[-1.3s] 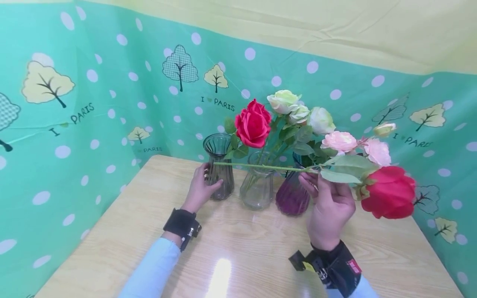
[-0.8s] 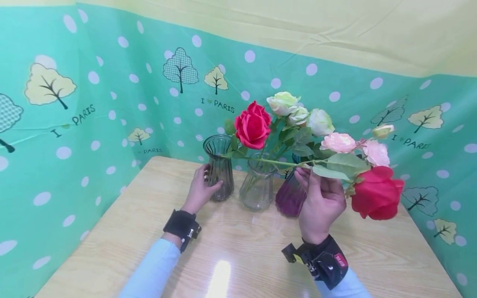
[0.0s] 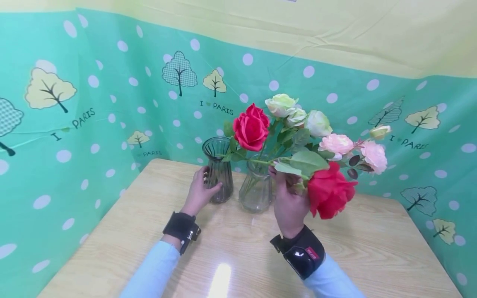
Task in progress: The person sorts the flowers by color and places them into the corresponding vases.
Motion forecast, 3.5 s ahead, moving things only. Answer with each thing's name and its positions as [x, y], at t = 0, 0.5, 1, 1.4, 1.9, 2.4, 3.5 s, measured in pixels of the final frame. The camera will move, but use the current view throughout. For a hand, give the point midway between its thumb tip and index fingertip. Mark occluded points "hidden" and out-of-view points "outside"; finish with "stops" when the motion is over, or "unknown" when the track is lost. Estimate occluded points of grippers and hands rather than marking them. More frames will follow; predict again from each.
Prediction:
red rose with long leafy stem: [317, 180] [306, 158] [299, 160] [279, 162] [263, 153] [256, 138] [245, 146]
right hand: [276, 165] [264, 145] [261, 149] [250, 150] [244, 156] [233, 147] [228, 159]

